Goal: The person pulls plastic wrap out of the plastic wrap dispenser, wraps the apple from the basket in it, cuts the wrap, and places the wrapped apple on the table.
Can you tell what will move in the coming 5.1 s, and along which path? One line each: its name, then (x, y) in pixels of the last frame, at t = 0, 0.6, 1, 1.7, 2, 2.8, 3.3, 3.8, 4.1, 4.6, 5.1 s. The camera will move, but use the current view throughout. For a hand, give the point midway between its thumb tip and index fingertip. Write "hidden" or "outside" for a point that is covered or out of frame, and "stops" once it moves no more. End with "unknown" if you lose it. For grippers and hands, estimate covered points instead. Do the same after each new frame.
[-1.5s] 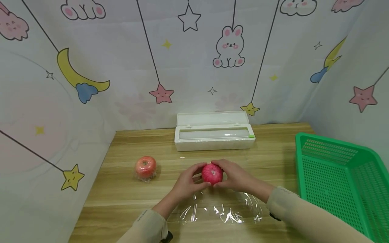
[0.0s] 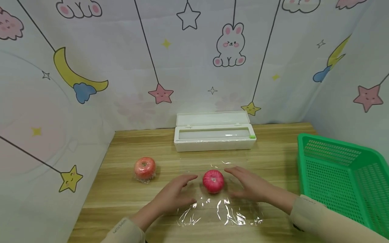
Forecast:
clear plastic wrap sheet: (218, 197) (218, 197) (218, 197) (217, 195) (217, 194) (216, 187) (217, 180) (216, 174) stops
left hand: (194, 187) (186, 212) (183, 221) (183, 220) (182, 220) (183, 211) (183, 196) (183, 183) (182, 180) (184, 178) (189, 173)
right hand: (224, 181) (236, 201) (245, 217) (244, 220) (244, 217) (245, 209) (244, 192) (244, 181) (241, 177) (238, 176) (237, 176)

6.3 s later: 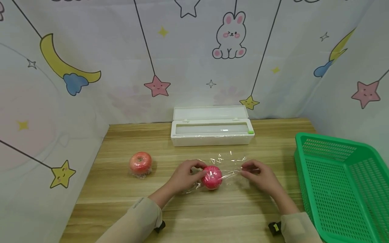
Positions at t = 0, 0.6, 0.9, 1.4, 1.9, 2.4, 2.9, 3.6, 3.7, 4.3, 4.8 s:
pinkish-red apple: (212, 177) (213, 177) (214, 177) (213, 177) (214, 177) (213, 175) (214, 175) (212, 174) (212, 174) (212, 170) (212, 168)
clear plastic wrap sheet: (217, 167) (218, 167) (218, 167) (214, 165) (215, 164) (215, 161) (215, 160) (213, 158) (213, 158) (213, 156) (213, 155)
left hand: (203, 170) (205, 169) (205, 169) (206, 169) (206, 168) (203, 162) (207, 177) (205, 174) (206, 174) (205, 170) (206, 167)
right hand: (237, 169) (240, 162) (244, 158) (215, 177) (214, 176) (213, 177) (214, 175) (212, 173) (212, 173) (214, 171) (214, 169)

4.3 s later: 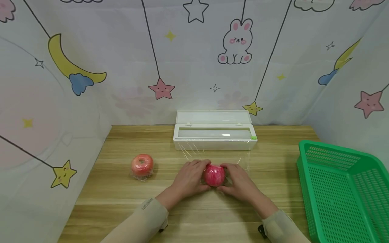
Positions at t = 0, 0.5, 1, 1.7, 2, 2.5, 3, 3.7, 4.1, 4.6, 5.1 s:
pinkish-red apple: (214, 175) (214, 172) (215, 168) (215, 162) (215, 159) (214, 157) stops
left hand: (207, 174) (208, 171) (208, 167) (209, 159) (209, 156) (209, 153) (209, 152) (209, 152) (209, 152) (208, 151) (213, 154)
right hand: (216, 175) (216, 173) (215, 169) (217, 161) (218, 158) (217, 155) stops

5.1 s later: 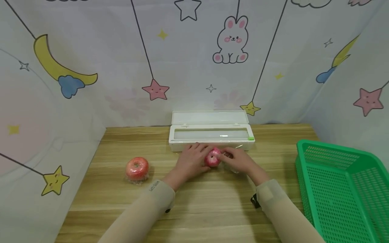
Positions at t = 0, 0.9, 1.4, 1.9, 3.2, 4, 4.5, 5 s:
clear plastic wrap sheet: (216, 158) (217, 158) (218, 158) (217, 158) (221, 160) (225, 161) (227, 162) (230, 165)
left hand: (209, 156) (211, 157) (211, 157) (210, 156) (211, 157) (213, 157) (216, 154) (223, 145)
right hand: (214, 154) (215, 154) (215, 154) (215, 153) (218, 154) (225, 149) (240, 140) (241, 138)

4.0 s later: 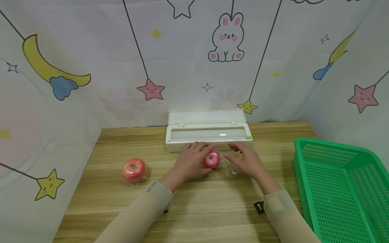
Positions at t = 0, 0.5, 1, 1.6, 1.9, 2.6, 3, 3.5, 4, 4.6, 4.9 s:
green slide cutter of the wrap dispenser: (249, 137) (249, 137) (249, 137) (249, 137) (249, 137) (249, 137) (249, 137) (250, 138) (247, 138) (239, 139) (235, 138)
left hand: (210, 157) (213, 153) (220, 145) (233, 138) (237, 137) (242, 136) (243, 136) (243, 136) (240, 137) (233, 138) (229, 138)
right hand: (222, 149) (237, 139) stops

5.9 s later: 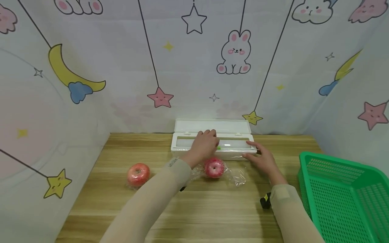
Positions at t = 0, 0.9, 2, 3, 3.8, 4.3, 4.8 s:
green slide cutter of the wrap dispenser: (218, 148) (200, 147) (183, 147) (175, 146) stops
left hand: (213, 148) (195, 146) (179, 147) (170, 146) (212, 166) (214, 167) (214, 172)
right hand: (241, 147) (241, 147) (241, 147) (241, 147) (241, 147) (246, 150) (222, 159)

